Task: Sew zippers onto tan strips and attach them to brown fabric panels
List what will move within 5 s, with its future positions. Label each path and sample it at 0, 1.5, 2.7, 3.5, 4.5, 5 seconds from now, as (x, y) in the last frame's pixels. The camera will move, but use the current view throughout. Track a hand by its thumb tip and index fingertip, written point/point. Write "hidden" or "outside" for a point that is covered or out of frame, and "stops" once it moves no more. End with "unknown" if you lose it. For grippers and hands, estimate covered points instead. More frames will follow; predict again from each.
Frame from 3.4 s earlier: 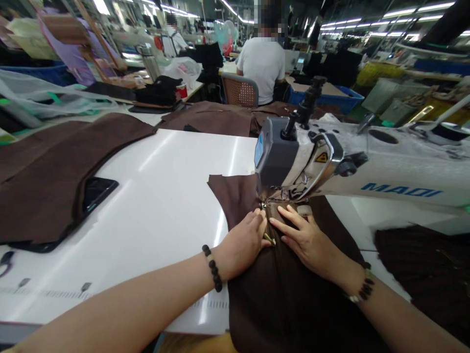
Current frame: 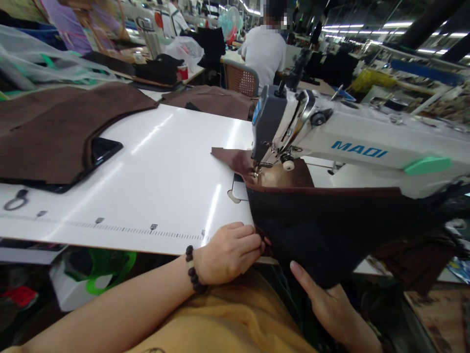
brown fabric panel with zipper: (301, 221) (260, 239) (261, 241) (261, 238) (258, 227) (257, 224)
left hand: (265, 248)/(257, 255) (243, 232)/(253, 220) (255, 238)/(259, 222) (255, 241)/(261, 223) (255, 218)/(258, 208) (252, 216)/(256, 201)
right hand: (289, 269)/(283, 241) (263, 231)/(257, 218) (270, 232)/(258, 218) (270, 220)/(260, 202) (261, 196)/(258, 183) (261, 200)/(262, 181)

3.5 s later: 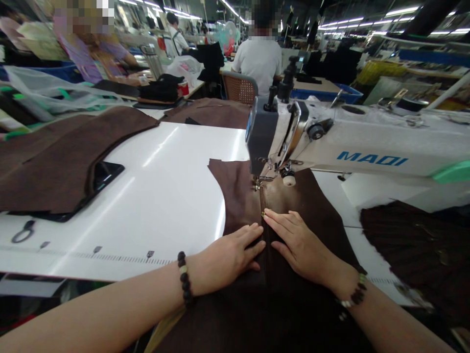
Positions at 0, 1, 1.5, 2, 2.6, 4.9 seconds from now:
brown fabric panel with zipper: (266, 263) (262, 249) (261, 245) (262, 243) (261, 227) (258, 195)
left hand: (259, 266)/(265, 244) (258, 239)/(261, 226) (255, 236)/(258, 218) (254, 261)/(261, 234) (255, 238)/(260, 217) (255, 199)/(256, 198)
right hand: (275, 241)/(263, 219) (264, 212)/(261, 198) (264, 217)/(264, 195) (267, 232)/(264, 208) (267, 212)/(262, 194) unknown

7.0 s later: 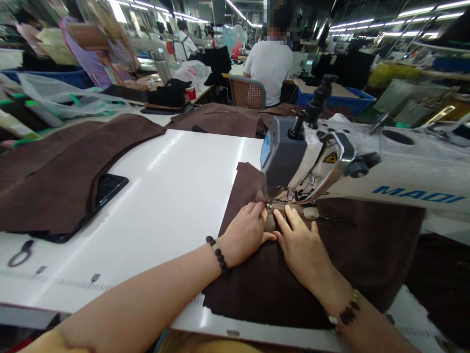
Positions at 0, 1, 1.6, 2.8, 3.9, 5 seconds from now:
brown fabric panel with zipper: (312, 250) (314, 253) (312, 249) (316, 263) (258, 294) (225, 326)
left hand: (278, 240)/(267, 215) (276, 239)/(268, 213) (275, 236)/(267, 209) (270, 249)/(264, 218) (209, 250)/(226, 232) outside/(264, 314)
right hand: (279, 231)/(275, 211) (278, 229)/(273, 209) (278, 225)/(273, 206) (276, 243)/(275, 220) (347, 267)/(352, 228) outside

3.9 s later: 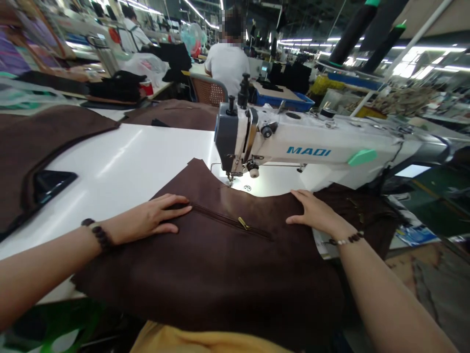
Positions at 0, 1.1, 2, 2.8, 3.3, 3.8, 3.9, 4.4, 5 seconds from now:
brown fabric panel with zipper: (224, 250) (192, 263) (190, 252) (189, 253) (185, 245) (188, 250) stops
left hand: (178, 224)/(193, 208) (218, 271)/(225, 252) (221, 270)/(222, 261) (222, 267)/(226, 249) (220, 272)/(227, 254) (219, 276)/(228, 256) (219, 276)/(228, 259) (219, 273)/(223, 265) (216, 277)/(218, 274)
right hand: (288, 217)/(291, 191) (259, 272)/(253, 272) (258, 273)/(255, 279) (260, 265)/(263, 268) (260, 248)/(258, 249) (254, 258)/(257, 259) (254, 255)/(254, 259) (257, 250)/(254, 252) (259, 268)/(253, 272)

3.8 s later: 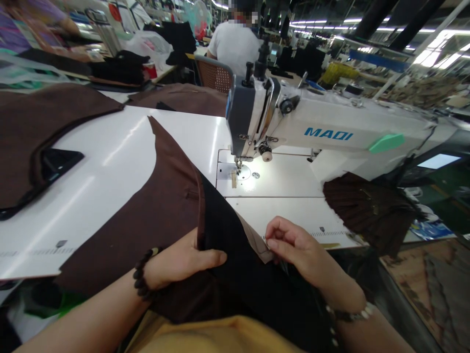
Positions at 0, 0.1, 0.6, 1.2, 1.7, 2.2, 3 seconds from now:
left hand: (230, 257)/(237, 239) (230, 257)/(238, 242) (230, 254)/(233, 247) (227, 258)/(228, 256) (227, 256)/(236, 245) stops
right hand: (266, 242)/(268, 243) (266, 239)/(265, 243) (269, 234)/(265, 236) (270, 252)/(264, 256) (274, 245)/(268, 249) (269, 253)/(261, 254) (277, 248)/(270, 254)

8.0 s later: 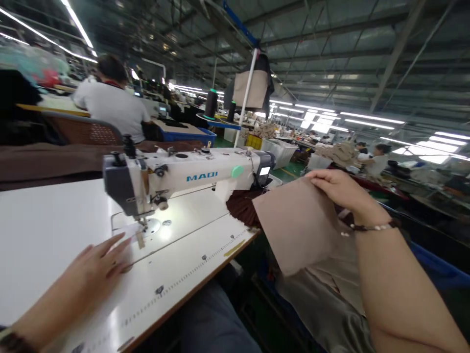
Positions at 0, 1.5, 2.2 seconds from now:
tan fabric piece: (297, 224) (186, 240) (193, 246)
left hand: (126, 259)/(133, 247) (153, 277)/(153, 283) (143, 275)/(145, 272)
right hand: (310, 181)/(301, 183) (203, 254)/(208, 262) (205, 265)/(198, 258)

